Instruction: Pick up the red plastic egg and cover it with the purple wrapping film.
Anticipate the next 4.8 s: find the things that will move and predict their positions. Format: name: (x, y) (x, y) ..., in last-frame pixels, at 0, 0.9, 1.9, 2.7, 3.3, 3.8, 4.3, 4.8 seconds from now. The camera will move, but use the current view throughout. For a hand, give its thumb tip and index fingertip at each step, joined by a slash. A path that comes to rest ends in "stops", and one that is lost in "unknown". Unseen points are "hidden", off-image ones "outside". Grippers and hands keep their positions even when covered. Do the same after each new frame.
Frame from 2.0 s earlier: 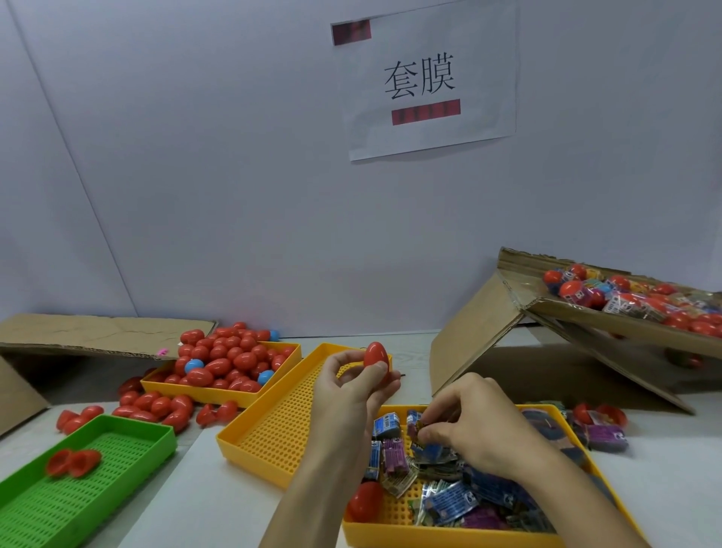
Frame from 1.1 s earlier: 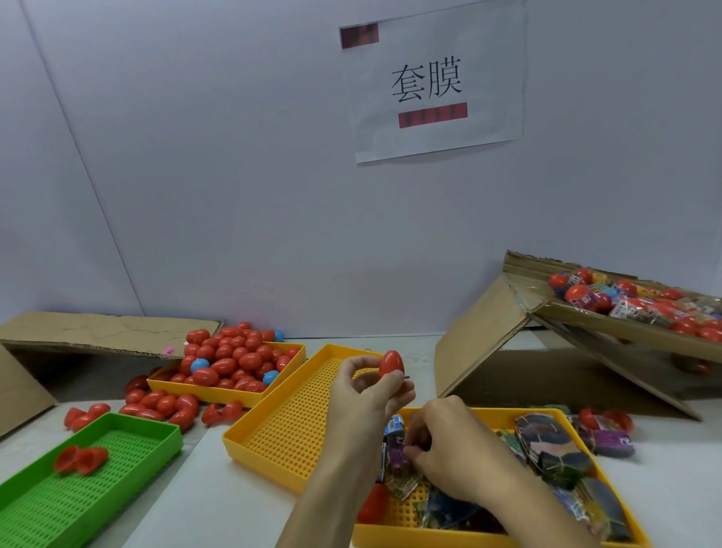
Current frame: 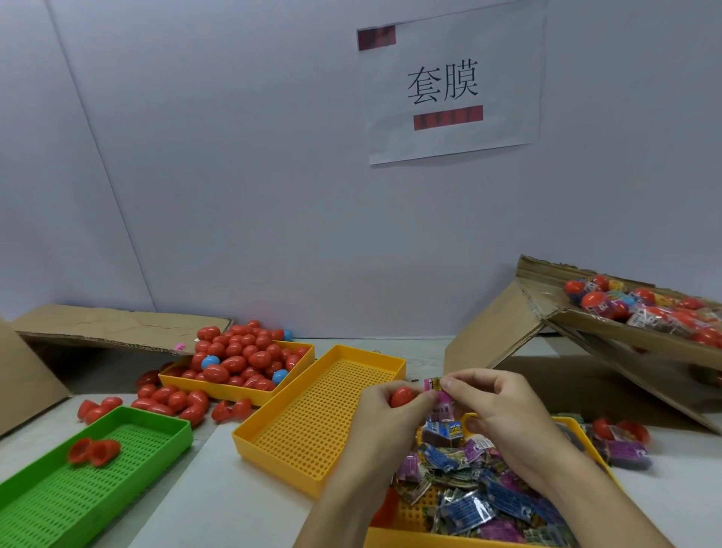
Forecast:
purple wrapping film: (439, 399) (441, 404) (441, 396) (447, 411) (437, 399) (447, 408) (443, 402) (460, 385)
left hand: (442, 389)/(442, 402) (438, 389)/(440, 399) (435, 376)/(445, 387) (446, 387)/(447, 384) (428, 391)/(437, 371) (440, 391)/(452, 372) (438, 396)/(452, 384) (445, 389)/(441, 393)
right hand: (440, 380)/(433, 384) (448, 399)/(442, 382) (452, 378)/(434, 361) (450, 385)/(430, 369) (444, 374)/(431, 376) (439, 386)/(427, 412) (445, 386)/(434, 401) (464, 366)/(454, 378)

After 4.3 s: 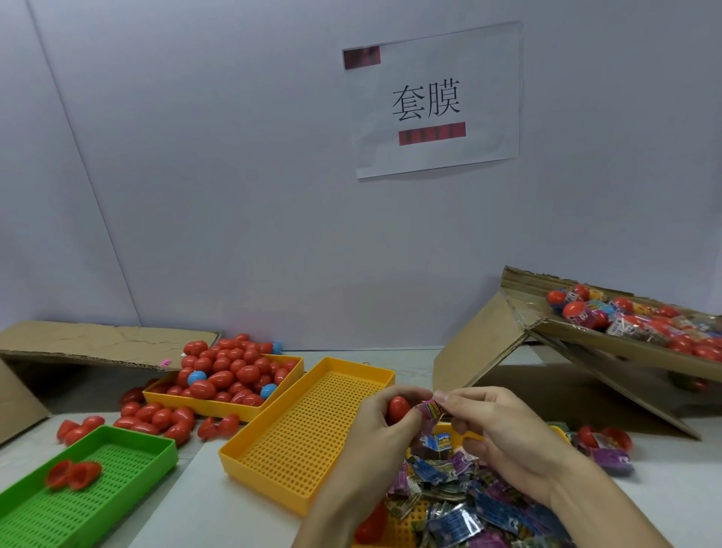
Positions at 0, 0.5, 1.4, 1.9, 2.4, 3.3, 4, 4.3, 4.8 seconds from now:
red plastic egg: (398, 409) (395, 411) (419, 408) (415, 401) (414, 406) (423, 411) (420, 413) (417, 407) (407, 391)
purple wrapping film: (430, 414) (447, 396) (441, 393) (426, 390) (430, 399) (436, 407) (430, 406) (425, 394) (412, 383)
left hand: (425, 407)/(438, 396) (432, 401)/(428, 405) (440, 416)/(427, 394) (436, 406)/(421, 387) (439, 420)/(423, 393) (440, 425)/(422, 384) (438, 421)/(433, 392) (442, 409)/(431, 392) (425, 396)/(409, 382)
right hand: (431, 398)/(422, 413) (450, 377)/(441, 389) (448, 376)/(441, 383) (441, 392)/(430, 384) (432, 391)/(425, 391) (432, 387)/(426, 393) (426, 393)/(421, 397) (424, 395)/(423, 390) (399, 424)/(414, 372)

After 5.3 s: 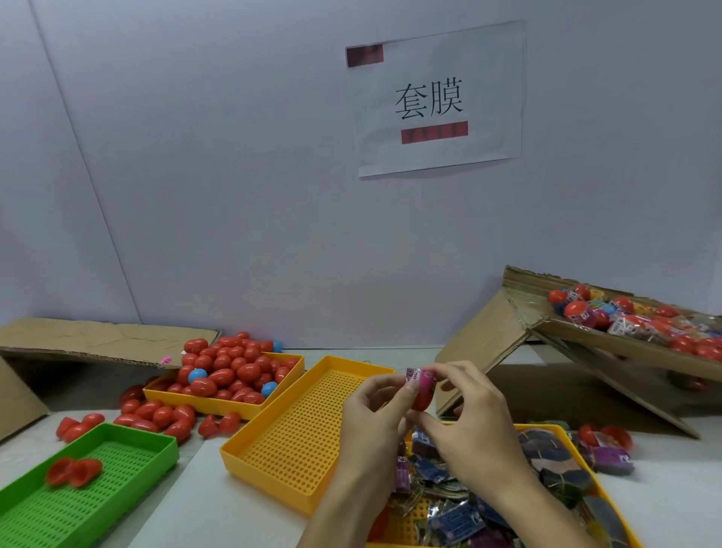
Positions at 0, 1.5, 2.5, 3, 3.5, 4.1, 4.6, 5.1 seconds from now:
purple wrapping film: (421, 381) (421, 390) (423, 382) (418, 385) (420, 383) (424, 388) (425, 391) (422, 398)
left hand: (420, 383)/(417, 385) (407, 380)/(439, 393) (410, 383)/(444, 386) (403, 380)/(443, 385) (410, 378)/(444, 387) (414, 382)/(439, 386) (420, 377)/(444, 386) (417, 377)/(443, 390)

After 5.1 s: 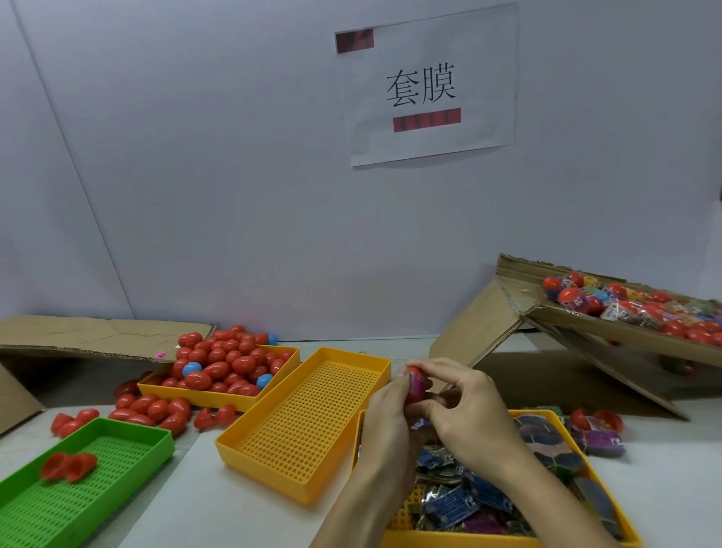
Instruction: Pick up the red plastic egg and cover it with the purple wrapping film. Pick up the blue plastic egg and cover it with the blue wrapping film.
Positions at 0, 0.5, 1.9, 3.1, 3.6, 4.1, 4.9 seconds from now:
red plastic egg: (415, 384) (415, 387) (422, 371) (546, 276) stops
purple wrapping film: (416, 386) (416, 388) (422, 370) (553, 272) stops
blue plastic egg: (272, 339) (272, 339) (272, 339) (272, 339) hidden hidden (444, 310)
left hand: (410, 365)/(436, 378) (404, 365)/(438, 377) (419, 368)/(446, 375) (355, 319)/(354, 318) unknown
right hand: (409, 402)/(399, 365) (409, 403)/(401, 366) (419, 381)/(414, 347) (418, 393)/(406, 387) unknown

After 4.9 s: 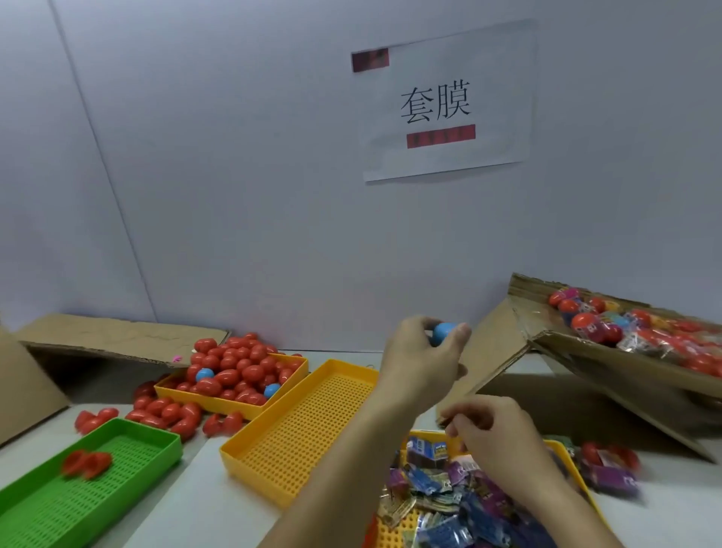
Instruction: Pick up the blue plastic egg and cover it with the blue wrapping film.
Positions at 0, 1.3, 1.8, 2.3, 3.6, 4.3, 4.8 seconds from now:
blue plastic egg: (444, 333) (372, 391) (384, 411) (376, 404) (385, 406) (391, 413) (392, 417)
blue wrapping film: hidden (429, 444) (430, 420) (424, 403) (435, 412) (434, 414) (433, 423)
left hand: (461, 320)/(453, 324) (397, 382)/(398, 380) (428, 407)/(424, 422) (426, 395)/(413, 411) (425, 396)/(426, 399) (434, 412)/(434, 394) (430, 412)/(437, 412)
right hand: (455, 416)/(437, 419) (433, 419)/(427, 432) (441, 397)/(431, 408) (433, 391)/(423, 416) (440, 400)/(436, 375) (438, 398)/(437, 372) (436, 404)/(430, 379)

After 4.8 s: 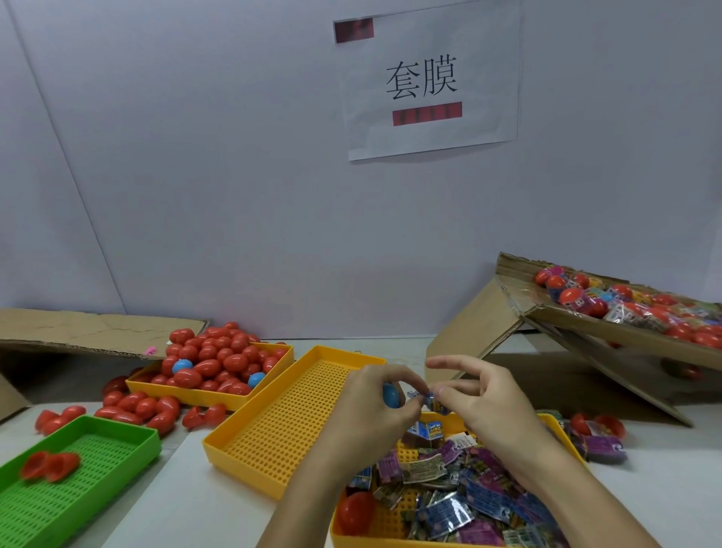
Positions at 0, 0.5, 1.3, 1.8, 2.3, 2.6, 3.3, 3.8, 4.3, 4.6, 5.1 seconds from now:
blue plastic egg: (390, 395) (379, 383) (381, 382) (386, 387) (409, 377) (404, 382) (405, 382) (407, 378) stops
blue wrapping film: (430, 401) (426, 383) (432, 389) (430, 392) (448, 375) (445, 371) (441, 368) (433, 373) (432, 369) stops
left hand: (427, 390)/(434, 390) (413, 371)/(418, 378) (421, 367)/(428, 366) (424, 375)/(431, 373) (420, 361)/(421, 366) (414, 367)/(411, 371) (405, 374)/(415, 368) (409, 367)/(412, 365) (418, 369)/(416, 369) (420, 370)/(422, 372) (431, 377)/(428, 371)
right hand: (432, 382)/(425, 357) (429, 368)/(433, 348) (437, 368)/(431, 368) (427, 382)/(419, 391) (444, 370)/(443, 372) (441, 371)/(443, 367) (447, 359)/(445, 354) (443, 361)/(432, 364) (440, 365)/(430, 360) (438, 373)/(430, 360) (435, 374)/(429, 359)

